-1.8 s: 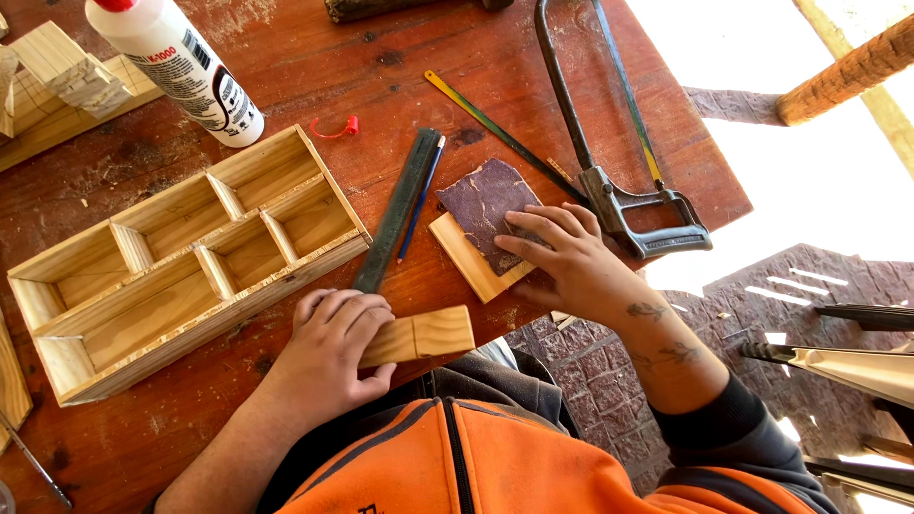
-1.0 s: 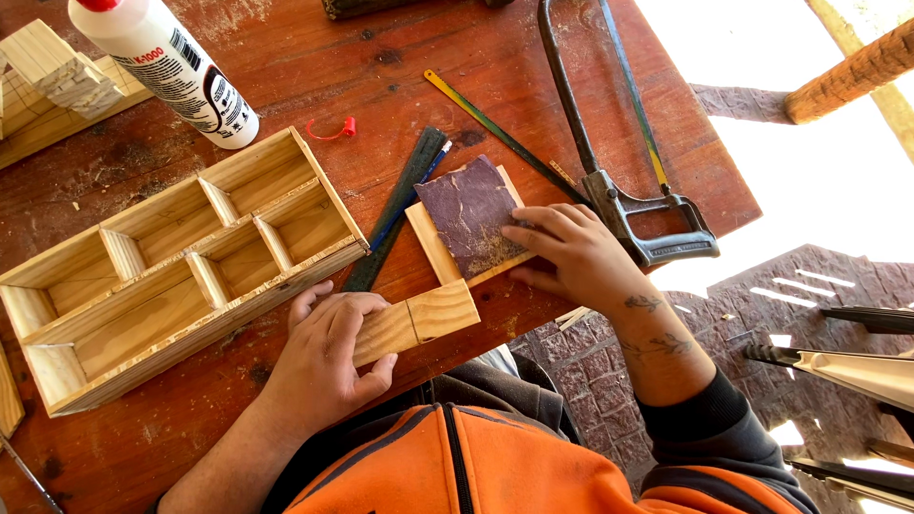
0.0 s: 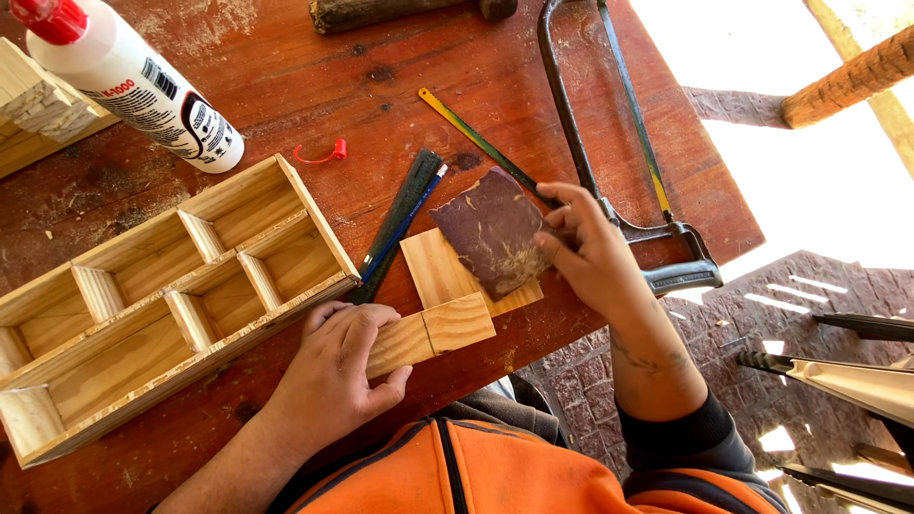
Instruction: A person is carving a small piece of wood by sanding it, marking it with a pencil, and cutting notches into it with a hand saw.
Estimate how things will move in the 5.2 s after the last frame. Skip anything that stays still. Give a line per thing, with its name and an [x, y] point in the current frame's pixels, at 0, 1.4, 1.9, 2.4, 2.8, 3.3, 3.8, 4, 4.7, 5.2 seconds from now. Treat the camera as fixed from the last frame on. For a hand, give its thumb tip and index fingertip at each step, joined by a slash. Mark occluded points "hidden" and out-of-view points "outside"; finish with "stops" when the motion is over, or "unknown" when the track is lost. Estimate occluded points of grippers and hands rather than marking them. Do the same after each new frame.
small narrow wood strip: [426, 334] [446, 333] [480, 280] [488, 275] stops
loose yellow and green hacksaw blade: [504, 161] [543, 212] [552, 259] [511, 311] [506, 310] [501, 306] [497, 293] [496, 290] [489, 254] [483, 254]
purple sandpaper sheet: [496, 231] [381, 178] [381, 178] [381, 178] [381, 178] [381, 178] [381, 178] [381, 178] hidden hidden
left hand: [401, 367]/[394, 328] [429, 369]/[418, 322] [461, 314]/[451, 272] [474, 309]/[464, 266] stops
right hand: [537, 241]/[540, 192] [548, 240]/[552, 209] [557, 283]/[561, 224] [526, 360]/[513, 307] [523, 364]/[508, 313] [520, 363]/[505, 312] [519, 349]/[502, 300] [518, 347]/[501, 296] [515, 323]/[500, 274] [507, 318]/[496, 272]

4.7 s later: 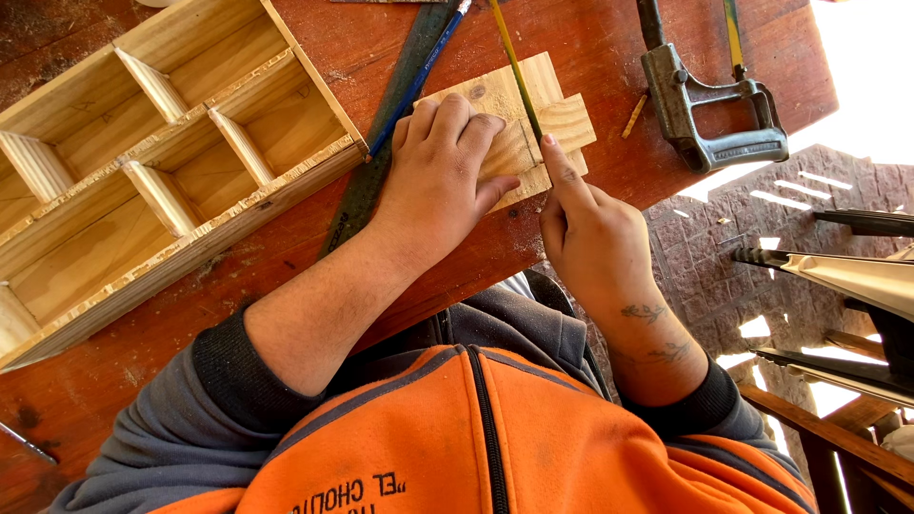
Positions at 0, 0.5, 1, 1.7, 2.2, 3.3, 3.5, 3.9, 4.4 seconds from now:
loose yellow and green hacksaw blade: [531, 114] [522, 116] [534, 155] [545, 191] [584, 156] [558, 212] stops
right hand: [557, 201]/[546, 138] [546, 196]/[538, 138] [556, 227]/[547, 167] [568, 257]/[555, 206] [582, 213]/[570, 211] [558, 238]/[550, 173] stops

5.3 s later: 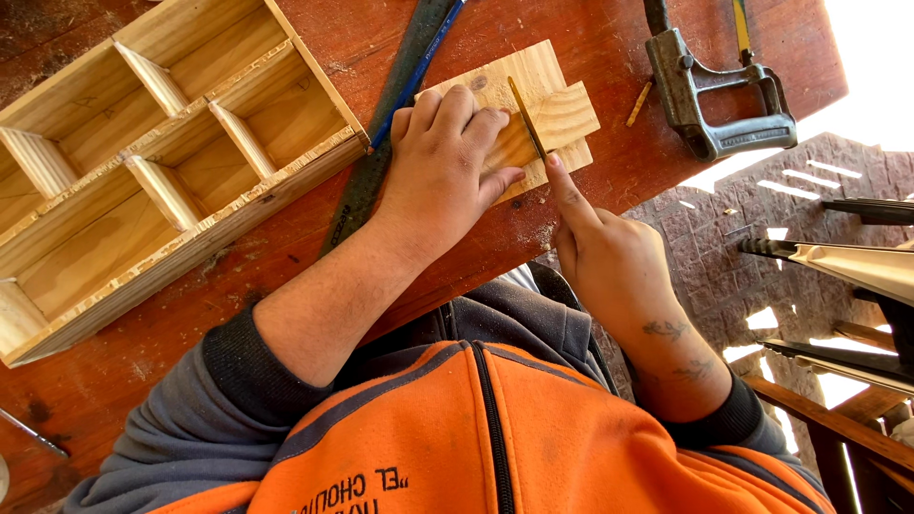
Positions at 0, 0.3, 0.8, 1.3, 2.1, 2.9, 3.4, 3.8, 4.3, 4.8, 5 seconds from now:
loose yellow and green hacksaw blade: [563, 196] [560, 192] [571, 211] [556, 184] [563, 171] [554, 174] [563, 187] [549, 174] [560, 199] [574, 213] [558, 182]
right hand: [565, 222]/[554, 160] [560, 217]/[551, 155] [574, 230]/[561, 173] [557, 205]/[547, 148] [569, 204]/[559, 136] [559, 198]/[546, 138] [560, 207]/[550, 145] [544, 203]/[537, 133] [559, 219]/[539, 158] [573, 235]/[554, 175] [556, 200]/[537, 141]

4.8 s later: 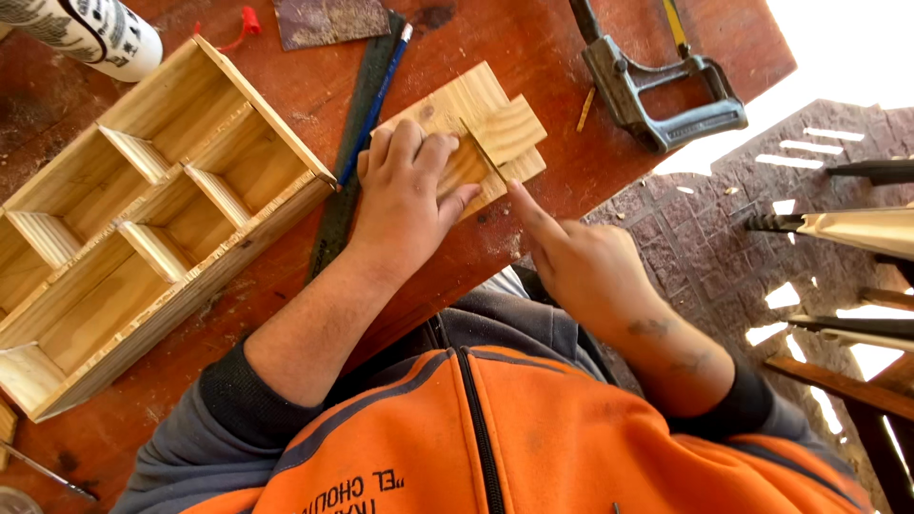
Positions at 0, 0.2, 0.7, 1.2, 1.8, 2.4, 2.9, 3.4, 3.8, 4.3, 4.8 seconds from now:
loose yellow and green hacksaw blade: [533, 221] [514, 194] [584, 215] [549, 202] [507, 210] [501, 198] [510, 204] [526, 229] [512, 198] stops
left hand: [477, 191]/[453, 150] [474, 189]/[450, 147] [448, 157]/[471, 151] [454, 169]/[464, 141] [472, 196]/[457, 144] [470, 188]/[452, 142] [470, 190]/[451, 146] [472, 191]/[451, 144] [476, 190]/[453, 139] [472, 188]/[449, 137] [463, 190]/[446, 135]
right hand: [536, 242]/[508, 188] [515, 211]/[488, 160] [592, 236]/[583, 178] [555, 234]/[550, 170] [519, 242]/[494, 184] [512, 228]/[490, 169] [509, 225]/[487, 171] [524, 241]/[501, 188] [516, 228]/[492, 169] stops

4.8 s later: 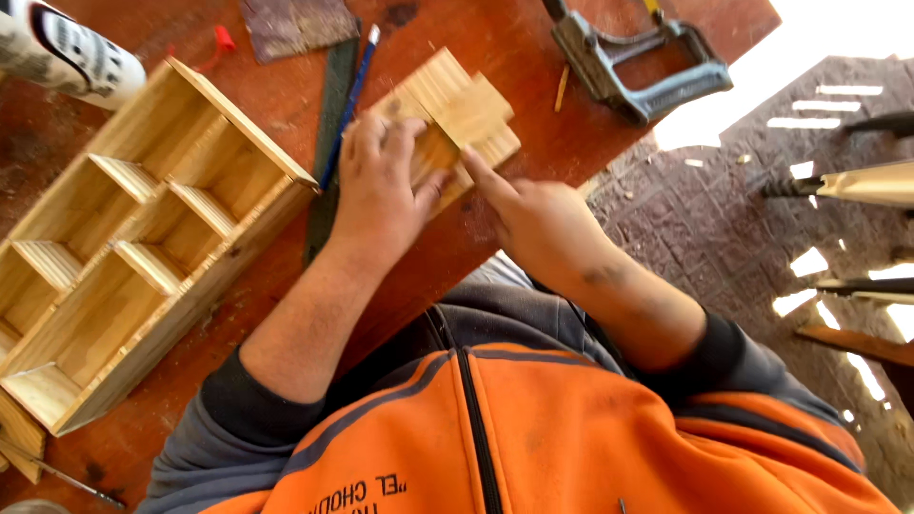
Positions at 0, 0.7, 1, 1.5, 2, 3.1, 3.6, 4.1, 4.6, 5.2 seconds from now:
small narrow wood strip: [454, 127] [451, 123] [454, 130] [448, 124] [438, 124] [438, 142] [448, 127] [458, 137] stops
loose yellow and green hacksaw blade: [497, 186] [514, 204] [521, 211] [503, 199] [505, 201] [509, 171] [474, 141] [472, 145] [470, 145] [473, 157]
left hand: [445, 182]/[420, 128] [444, 167]/[417, 119] [448, 181]/[419, 127] [446, 172]/[416, 123] [444, 166]/[412, 119] [415, 161]/[411, 144] [433, 153]/[419, 142] [454, 179]/[426, 128] stops
right hand: [496, 210]/[467, 155] [514, 230]/[492, 164] [523, 238]/[491, 175] [503, 219]/[472, 159] [506, 224]/[472, 166] [503, 225]/[476, 201] [511, 208]/[490, 147] [513, 214]/[485, 151] [505, 213]/[479, 147] [514, 218]/[479, 159]

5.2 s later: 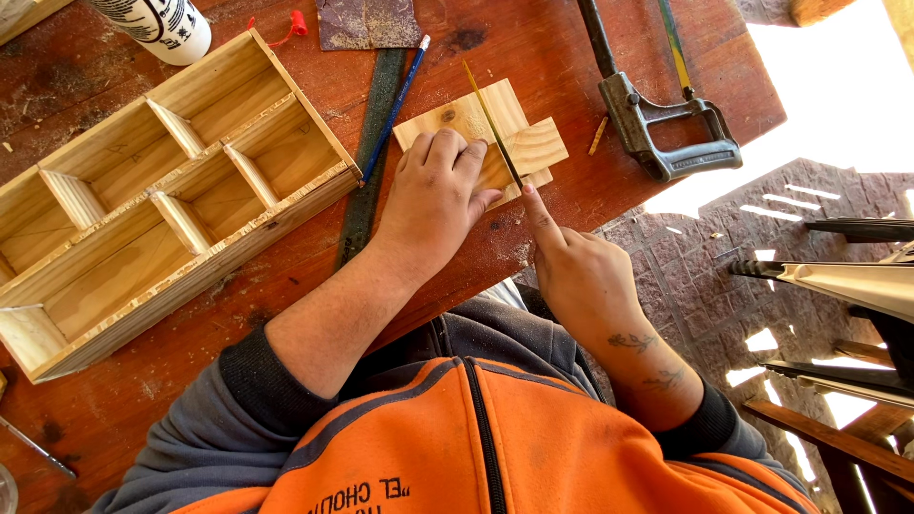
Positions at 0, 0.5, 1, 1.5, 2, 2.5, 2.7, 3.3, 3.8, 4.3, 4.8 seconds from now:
loose yellow and green hacksaw blade: [518, 181] [517, 173] [502, 145] [548, 224] [595, 71] [635, 196] [637, 287] [579, 247] [547, 243] [546, 242] [540, 233]
left hand: [495, 195]/[480, 147] [493, 193]/[481, 142] [493, 194]/[482, 147] [498, 196]/[482, 146] [534, 222]/[525, 235] [502, 270]/[488, 300] [492, 332]/[478, 357] [497, 206]/[482, 147] [495, 194]/[481, 143] stops
right hand: [544, 244]/[524, 184] [539, 237]/[522, 181] [529, 216]/[514, 163] [551, 244]/[534, 188] [581, 131]/[592, 64] [628, 219]/[606, 199] [612, 276]/[592, 261] [579, 259]/[578, 193] [549, 264]/[531, 199] stops

